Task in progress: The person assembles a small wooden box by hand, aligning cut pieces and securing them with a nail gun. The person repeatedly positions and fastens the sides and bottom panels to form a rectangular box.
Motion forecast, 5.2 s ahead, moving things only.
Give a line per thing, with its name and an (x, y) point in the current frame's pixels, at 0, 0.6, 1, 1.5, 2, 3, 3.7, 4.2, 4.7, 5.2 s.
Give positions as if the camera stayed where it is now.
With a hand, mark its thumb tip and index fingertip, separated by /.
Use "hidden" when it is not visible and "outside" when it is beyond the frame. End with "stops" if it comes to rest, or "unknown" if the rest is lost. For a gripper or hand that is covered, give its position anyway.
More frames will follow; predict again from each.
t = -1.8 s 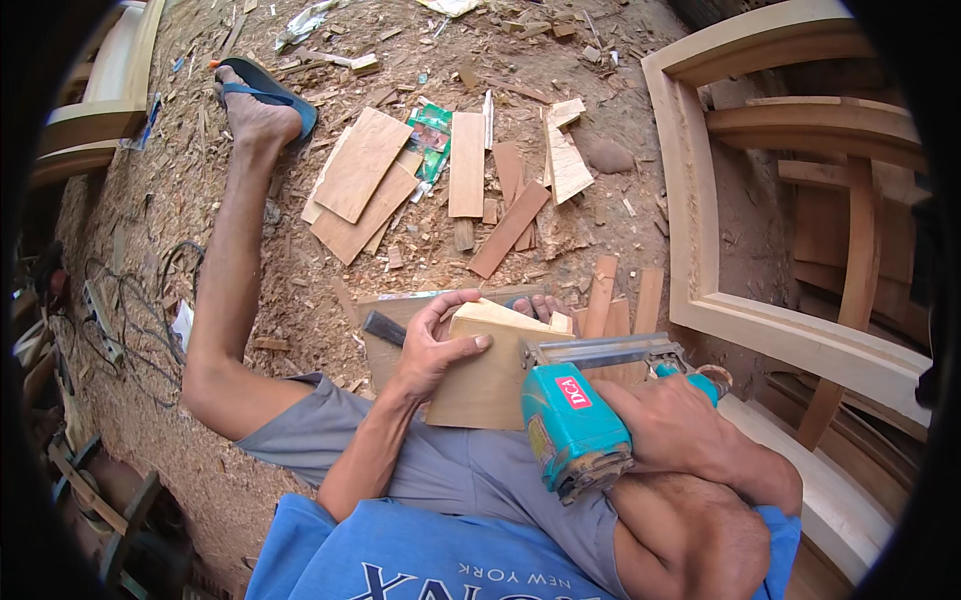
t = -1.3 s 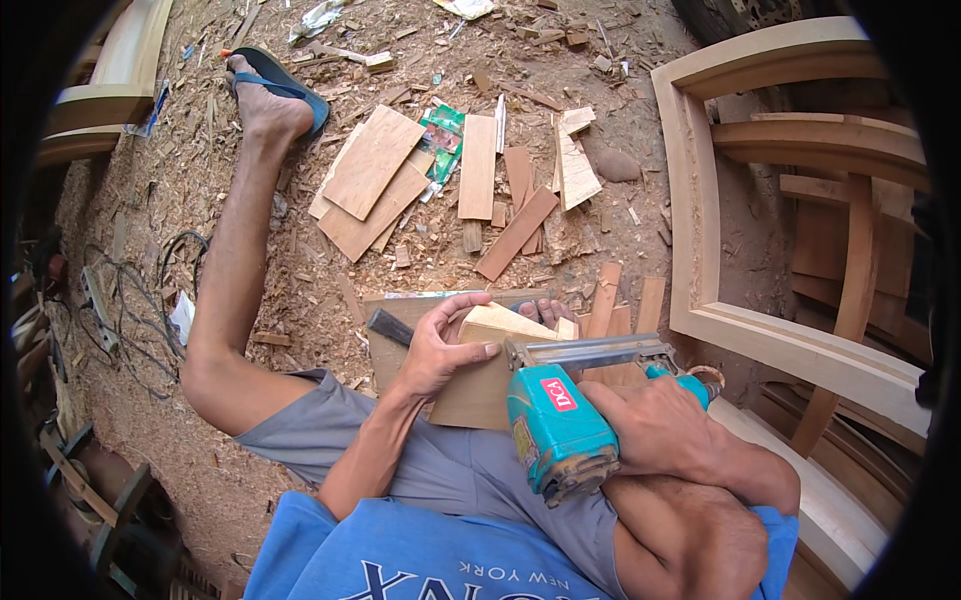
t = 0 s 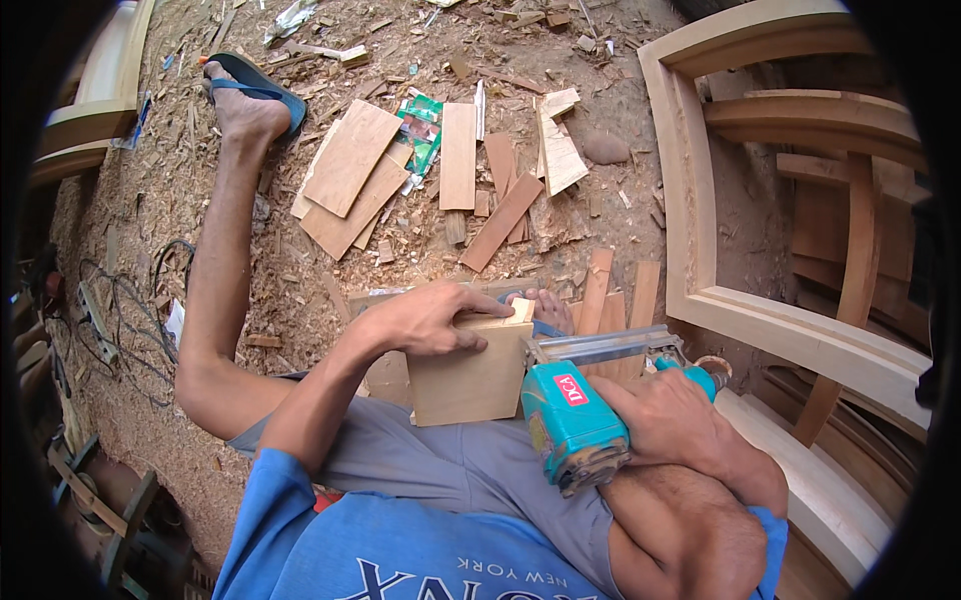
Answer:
small wooden box assembly: (468, 364) (466, 367) (464, 362) (392, 212) (480, 162) (503, 173) (542, 178) (530, 193) (502, 163) (508, 150)
teal nail gun: (578, 409) (568, 406) (594, 400) (629, 272) (644, 282) (761, 497) stops
left hand: (484, 350)/(507, 310) (480, 346)/(503, 311) (471, 341)/(492, 303) (316, 271)/(285, 173) (384, 198)/(363, 120) (397, 159)/(422, 137) (413, 178)/(449, 174) (420, 191)/(449, 181) (402, 175)/(436, 166) (401, 174)/(433, 162)
right hand: (603, 434)/(600, 390) (598, 426)/(598, 392) (614, 431)/(600, 373) (621, 302)/(641, 255) (615, 254)/(628, 226) (635, 166)/(570, 193) (637, 154)/(615, 141) (635, 137)/(596, 141) (586, 194)/(572, 160) (584, 189)/(578, 159)

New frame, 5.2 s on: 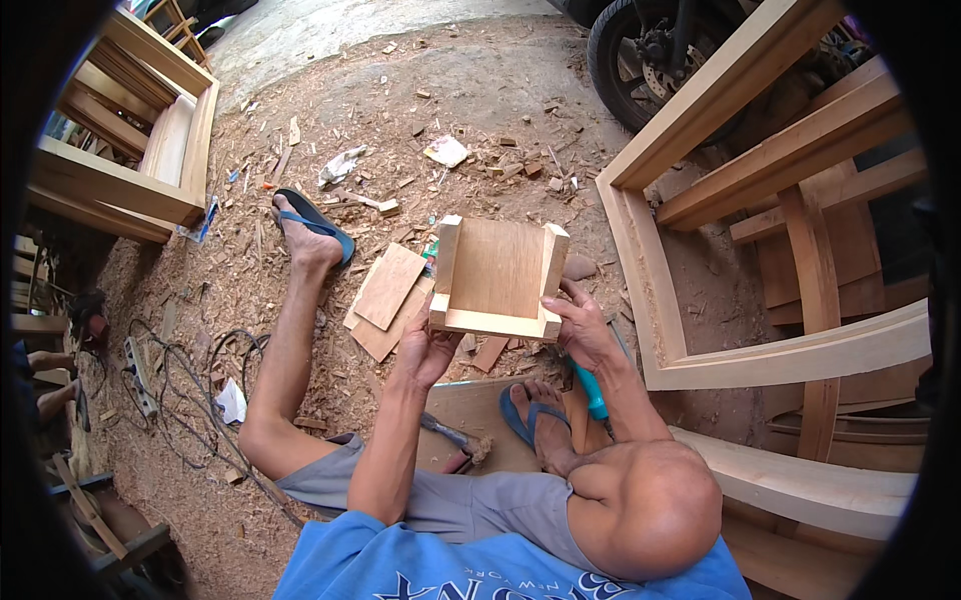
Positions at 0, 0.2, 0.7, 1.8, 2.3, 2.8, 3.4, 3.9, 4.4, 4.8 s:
small wooden box assembly: (497, 277) (497, 279) (474, 313) (408, 304) (441, 300) (453, 297) (457, 297) (455, 294) (462, 288) (467, 289)
reddish-brown wood strip: (491, 352) (491, 352) hidden (489, 325) (433, 347) (434, 342) (434, 344) stops
left hand: (427, 297)/(448, 289) (426, 296)/(448, 291) (430, 333)/(434, 310) (363, 329)/(390, 311) (390, 319)/(418, 307) (405, 316)/(436, 313) (408, 315)/(435, 317) (405, 313)/(429, 308) stops
right hand: (547, 297)/(547, 278) (546, 302)/(544, 279) (526, 312)/(518, 299) (518, 323)/(520, 314) (463, 360)/(449, 331) (463, 359)/(449, 324) (469, 361)/(453, 332) (468, 360)/(453, 335) (468, 361)/(453, 337) (476, 362)/(461, 334)

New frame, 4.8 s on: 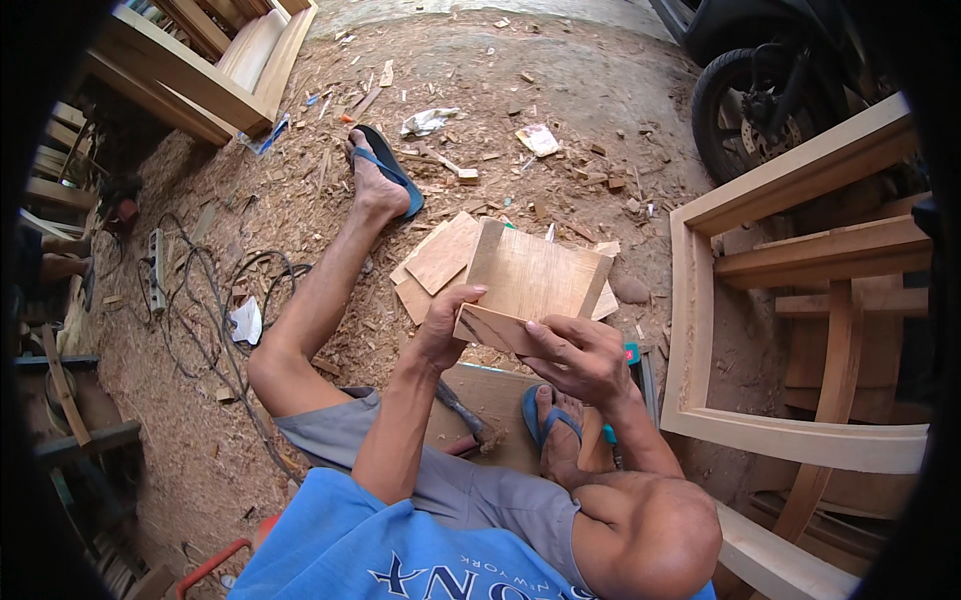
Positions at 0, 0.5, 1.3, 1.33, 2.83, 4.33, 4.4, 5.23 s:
small wooden box assembly: (536, 280) (538, 282) (524, 254) (517, 252) (529, 225) (537, 245) (538, 241) (389, 186)
reddish-brown wood strip: (508, 333) (520, 326) (506, 321) (498, 321) (531, 274) (533, 266) (535, 262) (369, 292)
left hand: (474, 283)/(495, 288) (478, 268)/(503, 269) (481, 311)/(487, 275) (469, 312)/(479, 273) (511, 265)/(502, 238) (516, 243)/(504, 241) (524, 244)/(507, 247) (314, 274)/(338, 228)
right hand: (531, 355)/(529, 324) (538, 350)/(539, 316) (576, 351)/(602, 297) (592, 352)/(623, 296) (584, 320)/(607, 271) (580, 308)/(591, 273) (581, 309)/(592, 276) (605, 346)/(623, 310)

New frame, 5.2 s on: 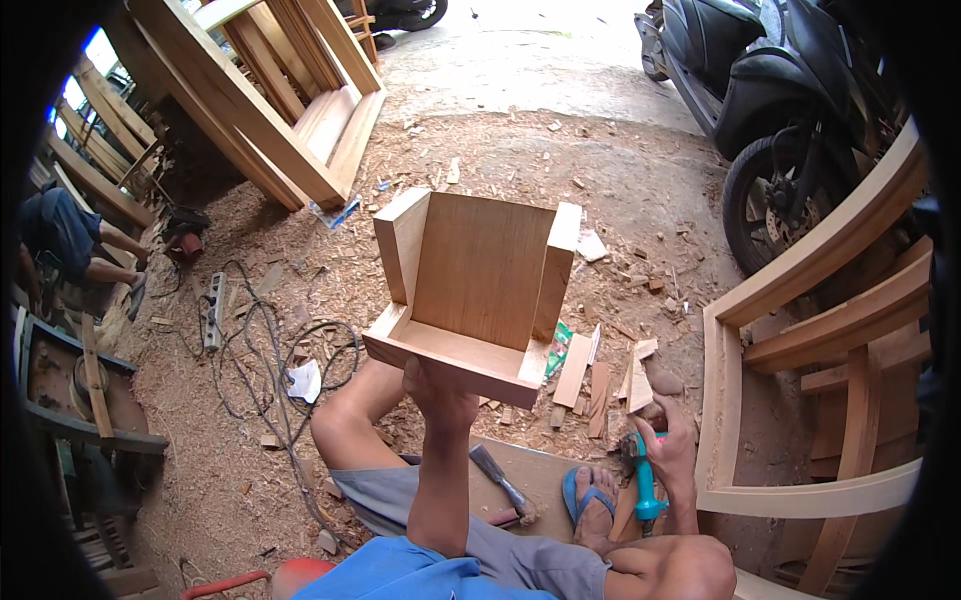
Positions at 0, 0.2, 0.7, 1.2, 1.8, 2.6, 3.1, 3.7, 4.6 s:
small wooden box assembly: (473, 288) (426, 270) (546, 407) (568, 445) (569, 411) (572, 410) (557, 405) (524, 377) (529, 383)
teal nail gun: (643, 462) (652, 456) (643, 457) (656, 446) (592, 489) (594, 485) (612, 487) (593, 511) (613, 478)
reddish-brown wood strip: (449, 374) (411, 383) (526, 430) (545, 456) (548, 453) (551, 454) (544, 431) (506, 401) (520, 410)
left hand: (404, 352)/(425, 316) (357, 379)/(365, 318) (514, 411)/(518, 406) (546, 439)/(546, 429) (555, 452)/(544, 420) (556, 455)/(546, 422) (534, 415)/(535, 402) (481, 388)/(499, 382) (515, 398)/(506, 390)
right hand: (640, 431)/(657, 399) (637, 462)/(656, 439) (620, 579)/(611, 566) (652, 471)/(652, 455) (604, 539)/(606, 479) (601, 534)/(606, 465) (616, 543)/(615, 489) (610, 550)/(606, 497) (623, 510)/(632, 499)

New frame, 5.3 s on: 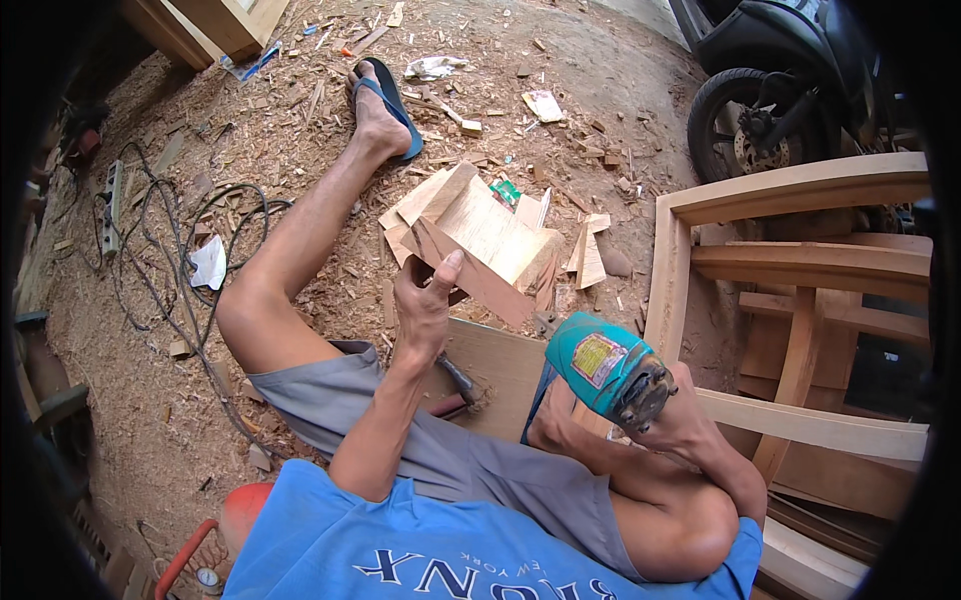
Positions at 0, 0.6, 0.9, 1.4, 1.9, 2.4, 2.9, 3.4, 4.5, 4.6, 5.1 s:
small wooden box assembly: (486, 242) (484, 245) (470, 237) (440, 213) (492, 214) (514, 234) (517, 236) (482, 228) (459, 198) (444, 204) (333, 223)
teal nail gun: (605, 369) (601, 372) (607, 376) (591, 390) (602, 410) (586, 408) (581, 409) (645, 354) (606, 323) (609, 324) (619, 317)
reddish-brown wood strip: (473, 273) (468, 279) (436, 257) (422, 246) (496, 282) (507, 287) (510, 290) (443, 279) (401, 247) (393, 258) (331, 275)
left hand: (457, 254)/(446, 241) (458, 257)/(449, 252) (408, 240)/(438, 246) (396, 234)/(412, 225) (509, 291)/(454, 245) (529, 307)/(482, 267) (527, 313)/(484, 276) (405, 255)/(430, 232) (373, 215)/(422, 188) (366, 226)/(395, 201) (313, 256)/(306, 239)
right hand: (614, 416)/(618, 391) (613, 420)/(615, 391) (612, 423)/(615, 395) (607, 438)/(613, 411) (598, 416)/(595, 374) (592, 421)/(589, 368) (587, 427)/(588, 373) (636, 402)/(648, 367) (594, 346)/(613, 331) (590, 336)/(608, 320) (519, 271)/(526, 259)

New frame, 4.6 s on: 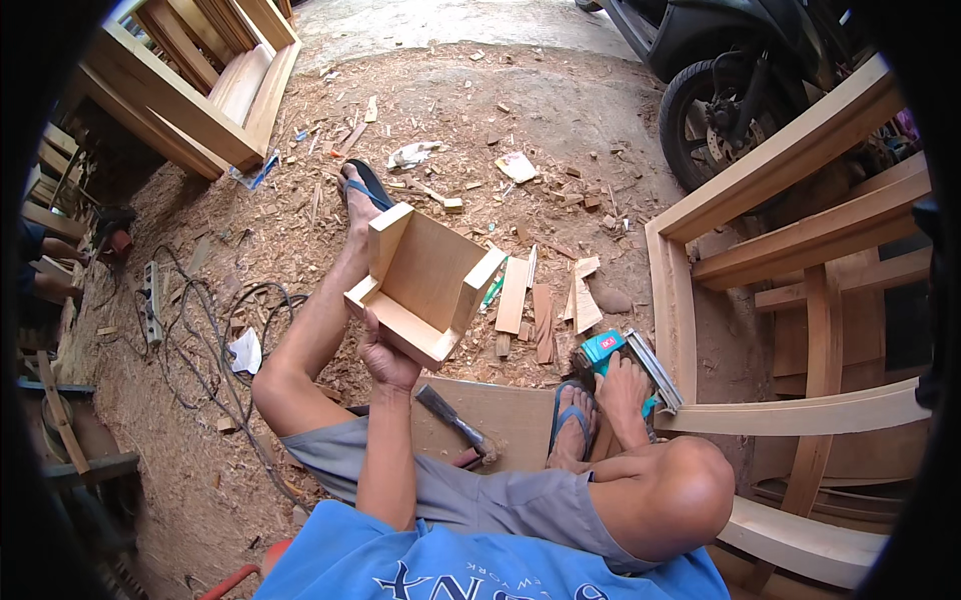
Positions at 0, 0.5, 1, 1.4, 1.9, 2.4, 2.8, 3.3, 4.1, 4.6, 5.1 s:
small wooden box assembly: (426, 282) (341, 311) (404, 294) (419, 306) (411, 266) (425, 259) (489, 276) (502, 285) (530, 307) (517, 315) (522, 356)
reddish-brown wood strip: (390, 334) (345, 355) (402, 347) (396, 365) (403, 335) (427, 318) (481, 332) (493, 337) (527, 367) (522, 387) hidden
rectangular plywood panel: (368, 289) (368, 289) (368, 289) (368, 289) (476, 241) (582, 200) (506, 260) (518, 271) (543, 294) (519, 338) (523, 397)
left hand: (362, 311)/(387, 286) (326, 340)/(321, 326) (384, 334)/(379, 314) (377, 381)/(370, 309) (379, 332)/(374, 283) (409, 305)/(396, 277) (462, 321)/(453, 281) (480, 325)/(467, 281) (428, 359)/(477, 308) (443, 360)/(452, 299) (457, 355)/(430, 307)
right hand: (600, 377)/(615, 357) (517, 328)/(523, 316) (457, 267)/(475, 252) (465, 282)/(486, 264) (456, 278)/(464, 268) (608, 258)/(599, 256) (551, 290)/(557, 290) (553, 298)/(564, 296) (575, 292)/(584, 246) (570, 326)/(585, 267) (583, 380)/(617, 362)

